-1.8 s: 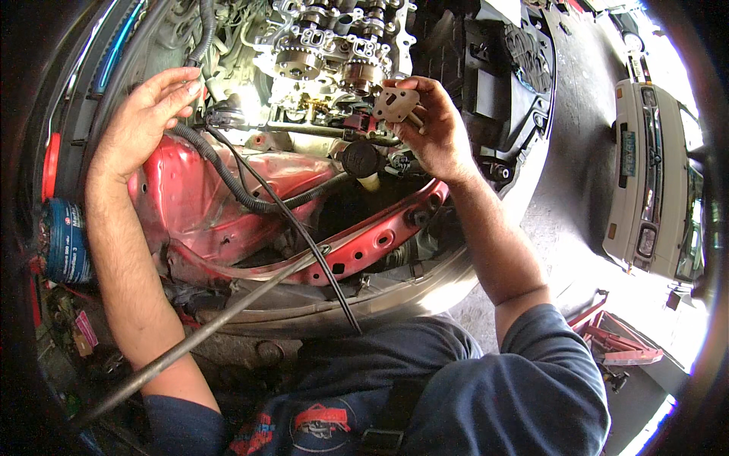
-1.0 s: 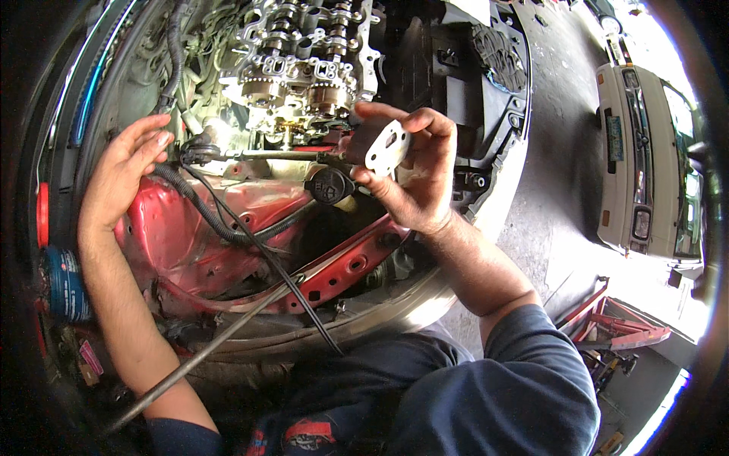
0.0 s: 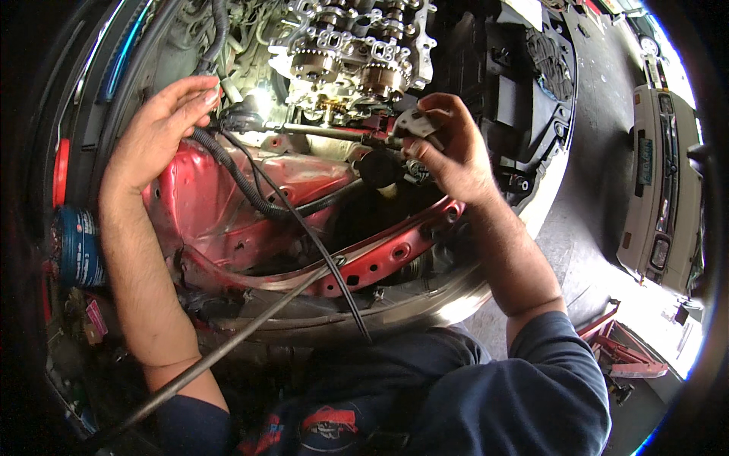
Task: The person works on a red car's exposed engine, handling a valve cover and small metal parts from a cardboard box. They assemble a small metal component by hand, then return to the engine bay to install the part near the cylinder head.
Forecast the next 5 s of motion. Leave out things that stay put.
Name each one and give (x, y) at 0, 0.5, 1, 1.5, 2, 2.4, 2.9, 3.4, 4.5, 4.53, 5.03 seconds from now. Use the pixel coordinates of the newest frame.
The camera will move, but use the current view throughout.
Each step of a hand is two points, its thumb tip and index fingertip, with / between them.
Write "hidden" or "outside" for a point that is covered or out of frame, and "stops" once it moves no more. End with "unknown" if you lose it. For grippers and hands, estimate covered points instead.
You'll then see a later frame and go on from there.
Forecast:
small metal chain tensioner: (415, 125) (407, 112) (407, 110) (407, 109) (406, 110) (405, 111) (400, 113) (303, 108) hidden hidden hidden
left hand: (210, 93)/(215, 86) (212, 92)/(217, 83) (221, 94)/(223, 87) (216, 91)/(221, 89) (218, 89)/(220, 89) (218, 88)/(218, 88) (212, 73)/(213, 75) (216, 50)/(209, 75) (210, 60)/(195, 87) (212, 61)/(196, 87) (216, 64)/(197, 91)
right hand: (410, 143)/(422, 106) (421, 118)/(418, 107) (424, 113)/(418, 109) (425, 112)/(417, 109) (424, 113)/(418, 110) (424, 112)/(417, 109) (422, 109)/(418, 99) (304, 103)/(302, 108) (327, 59)/(318, 73) (327, 59)/(318, 72) (320, 63)/(303, 70)

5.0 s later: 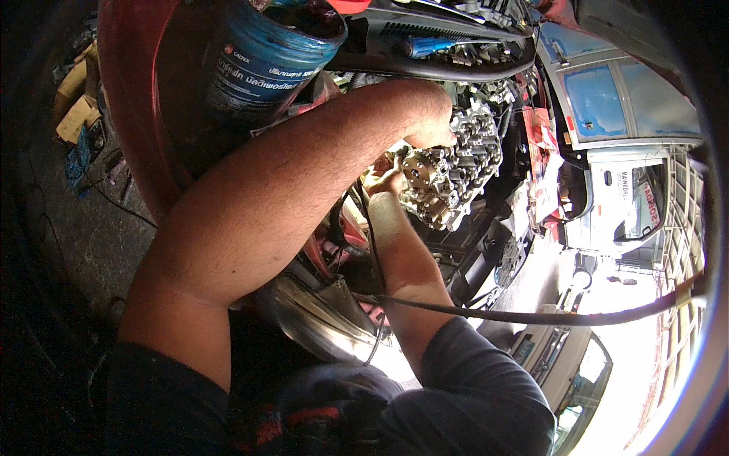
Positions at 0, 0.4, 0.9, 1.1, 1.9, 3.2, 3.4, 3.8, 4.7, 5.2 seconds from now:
left hand: (454, 146)/(413, 125) (454, 147)/(415, 127) (453, 149)/(415, 126) (453, 150)/(414, 127) (450, 153)/(416, 130) (447, 158)/(419, 129) (448, 158)/(419, 131) (447, 161)/(419, 133) (444, 166)/(424, 134) (442, 167)/(423, 134)
right hand: (399, 157)/(383, 147) (400, 156)/(387, 148) (395, 166)/(386, 165) (393, 163)/(385, 161) (376, 173)/(390, 163) (376, 162)/(386, 160) (384, 154)/(380, 154) (397, 150)/(389, 141) (398, 152)/(389, 144) (395, 156)/(389, 149)

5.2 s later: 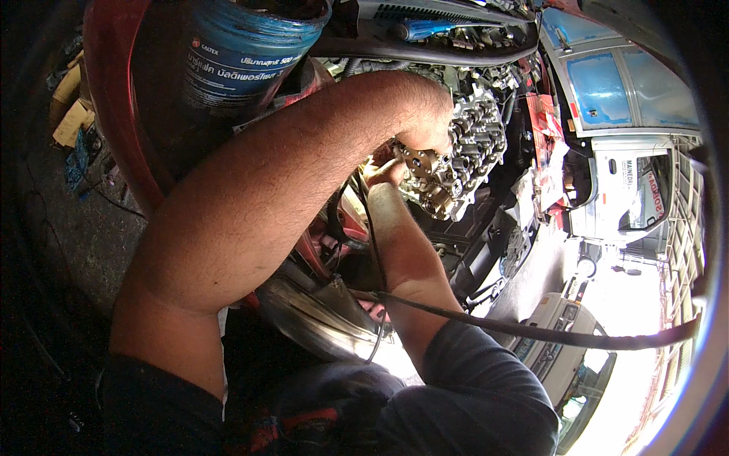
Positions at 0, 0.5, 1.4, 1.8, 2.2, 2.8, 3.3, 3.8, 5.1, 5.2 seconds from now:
left hand: (444, 157)/(423, 122) (442, 155)/(433, 117) (444, 160)/(443, 121) (451, 146)/(450, 102) (451, 149)/(448, 105) (435, 146)/(446, 110) (431, 148)/(447, 115) (442, 157)/(450, 110) (448, 158)/(454, 108) (449, 157)/(456, 107)
right hand: (396, 144)/(389, 138) (396, 149)/(389, 140) (397, 148)/(390, 138) (398, 148)/(390, 140) (392, 147)/(389, 139) (404, 143)/(389, 139) (396, 144)/(388, 137) (398, 145)/(391, 140) (397, 144)/(394, 152) (395, 146)/(387, 144)

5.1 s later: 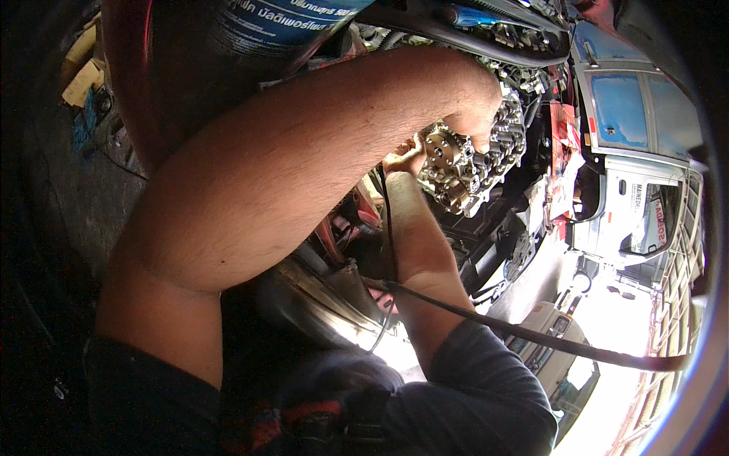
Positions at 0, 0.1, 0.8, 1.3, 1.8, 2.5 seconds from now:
left hand: (477, 152)/(488, 103) (479, 152)/(489, 102) (483, 145)/(498, 94) (477, 125)/(486, 86) (513, 80)/(511, 65) (495, 414)/(512, 408)
right hand: (419, 131)/(414, 139) (416, 133)/(408, 129) (435, 183)/(429, 175) (438, 379)/(434, 375) (313, 415)/(307, 407) (339, 416)/(332, 415)

